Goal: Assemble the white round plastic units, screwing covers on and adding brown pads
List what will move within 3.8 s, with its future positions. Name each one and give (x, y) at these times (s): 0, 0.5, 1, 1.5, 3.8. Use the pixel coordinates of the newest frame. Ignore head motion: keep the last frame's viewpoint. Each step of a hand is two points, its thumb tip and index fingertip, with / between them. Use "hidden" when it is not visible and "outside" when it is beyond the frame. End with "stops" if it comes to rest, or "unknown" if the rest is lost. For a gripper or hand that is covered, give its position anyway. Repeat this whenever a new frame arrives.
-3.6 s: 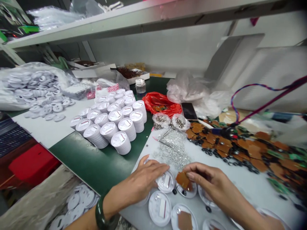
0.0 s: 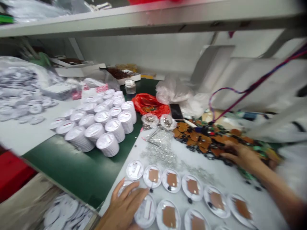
brown square pad with black button: hidden (239, 161) (197, 184) (142, 215) (140, 212)
right hand: (219, 147)/(223, 150) (244, 160)/(241, 160) unknown

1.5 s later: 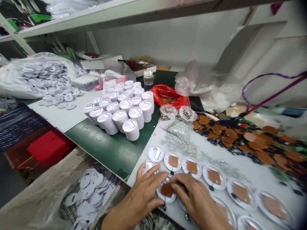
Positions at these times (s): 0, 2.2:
left hand: (159, 202)/(169, 175) (146, 184)/(148, 158)
right hand: (174, 184)/(173, 189) (184, 171)/(181, 170)

